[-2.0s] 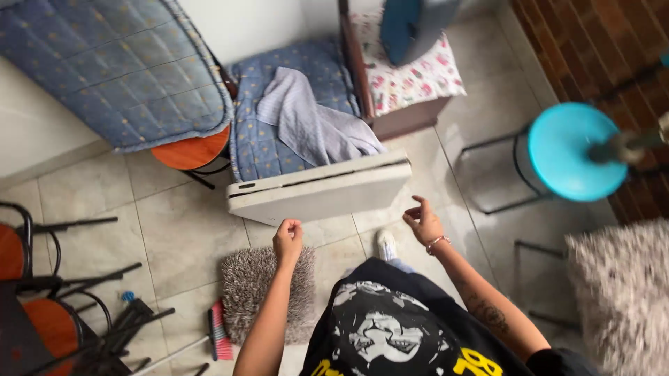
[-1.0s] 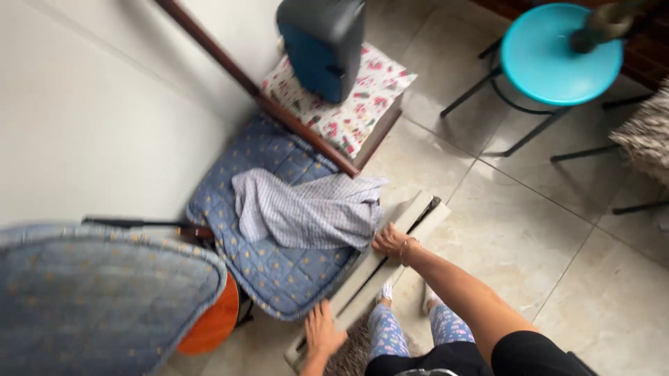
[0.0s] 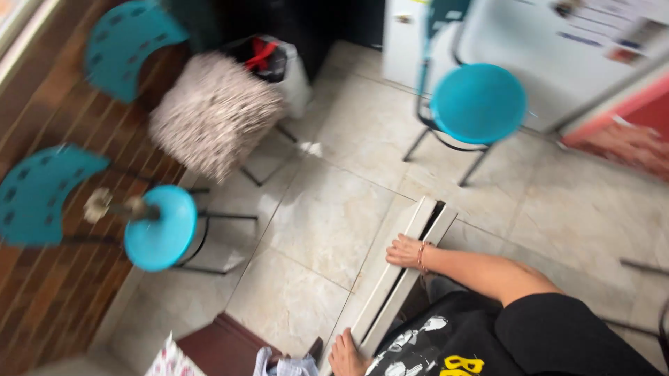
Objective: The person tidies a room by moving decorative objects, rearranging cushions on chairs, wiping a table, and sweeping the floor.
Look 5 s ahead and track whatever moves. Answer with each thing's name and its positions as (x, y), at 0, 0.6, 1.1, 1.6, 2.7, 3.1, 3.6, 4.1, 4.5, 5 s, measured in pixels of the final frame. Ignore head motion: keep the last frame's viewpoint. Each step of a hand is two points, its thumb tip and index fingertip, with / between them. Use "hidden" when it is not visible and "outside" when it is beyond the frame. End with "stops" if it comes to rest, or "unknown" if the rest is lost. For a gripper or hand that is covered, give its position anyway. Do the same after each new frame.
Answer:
white folded table: (389, 287) (486, 220) (607, 206) (647, 195) (655, 173) (649, 160) stops
left hand: (365, 352)/(348, 325) (448, 218)/(460, 200) (563, 187)/(578, 163) (652, 167)/outside outside outside (574, 200)/(556, 195) (476, 254)/(465, 254) (402, 241)/(398, 245) (315, 327)/(316, 330)
right hand: (403, 263)/(395, 259) (562, 230)/(545, 195) outside outside outside outside outside (494, 154)/(475, 144) (376, 169)/(360, 174) (278, 258)/(266, 266)

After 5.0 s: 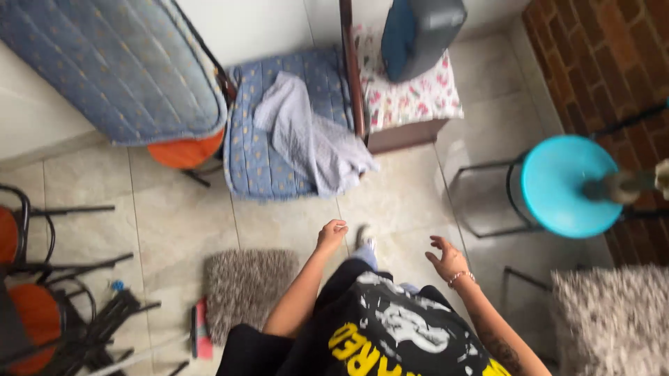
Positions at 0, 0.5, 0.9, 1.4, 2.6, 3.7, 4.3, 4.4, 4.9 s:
black and blue speaker: (421, 33) (428, 1) outside (387, 62) outside outside outside outside hidden
left hand: (348, 228)/(346, 223) (368, 127)/(370, 118) (379, 109)/(372, 109) (334, 184)/(328, 181) outside outside outside outside (241, 321)/(242, 315)
right hand: (425, 256)/(430, 239) (437, 29)/(461, 1) (402, 7)/outside (407, 46)/(388, 40) outside outside outside outside (289, 323)/(303, 311)

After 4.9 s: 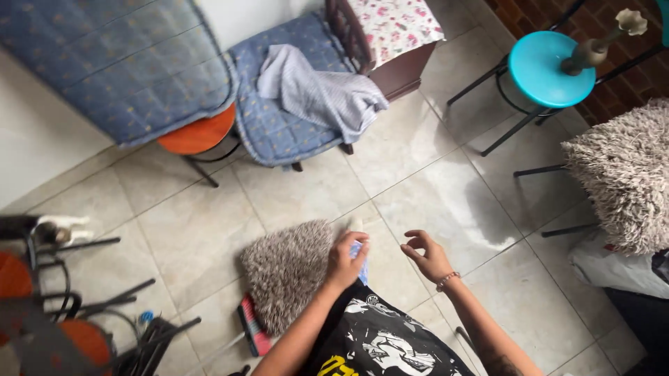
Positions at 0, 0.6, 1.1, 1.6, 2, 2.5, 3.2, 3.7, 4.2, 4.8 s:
wooden stool with Christmas-print cushion: (392, 31) (392, 31) (377, 20) (373, 27) (370, 31) (373, 38) (468, 181) (428, 277) stops
teal plastic chair: (551, 69) (551, 69) (551, 69) (551, 69) (551, 69) (551, 69) (551, 69) (551, 69) (551, 69) (533, 29)
brass vase: (598, 47) (598, 47) (598, 47) (598, 47) (598, 47) (598, 47) (598, 47) (598, 47) (598, 47) (572, 7)
left hand: (368, 244)/(367, 239) (387, 72)/(376, 68) (363, 58)/(350, 80) (361, 67)/(350, 87) (360, 67)/(350, 84) (364, 66)/(347, 84) (431, 170)/(416, 166) (445, 172)/(441, 170) (544, 28)/(537, 31) outside
right hand: (400, 247)/(405, 235) (439, 104)/(444, 106) (412, 36)/(423, 42) (412, 40)/(425, 44) (410, 38)/(423, 42) (412, 33)/(426, 41) (479, 220)/(493, 240) (453, 192)/(466, 205) (556, 80)/(560, 88) outside/(577, 19)

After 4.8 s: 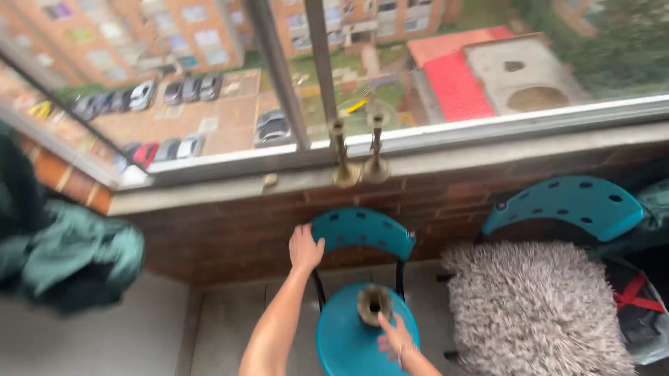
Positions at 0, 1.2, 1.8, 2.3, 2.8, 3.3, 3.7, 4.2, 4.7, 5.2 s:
teal plastic chair: (366, 332) outside outside outside outside hidden hidden hidden hidden hidden
brass vase: (374, 306) outside outside outside hidden hidden hidden hidden hidden hidden
left hand: (324, 238)/(311, 225) (352, 314)/(332, 307) outside outside unknown
right hand: (380, 309)/(393, 312) outside outside outside unknown

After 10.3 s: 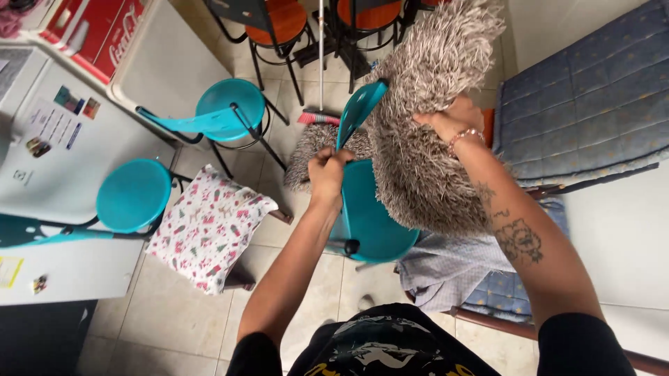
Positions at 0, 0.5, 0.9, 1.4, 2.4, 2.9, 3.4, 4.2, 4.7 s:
teal plastic chair: (371, 214) (405, 88) (427, 61) (429, 53) (433, 56) (433, 56) (433, 56) hidden hidden
shaggy beige cushion: (437, 125) outside outside outside outside outside outside hidden hidden
left hand: (354, 153)/(341, 161) (422, 32)/(421, 36) (433, 22)/(430, 26) (396, 5)/(394, 10) outside outside (311, 73)/(310, 80) (205, 317)/(205, 316) outside
right hand: (418, 123)/(442, 112) (467, 6)/(491, 5) outside outside outside outside (351, 14)/outside (198, 256)/(193, 259) outside

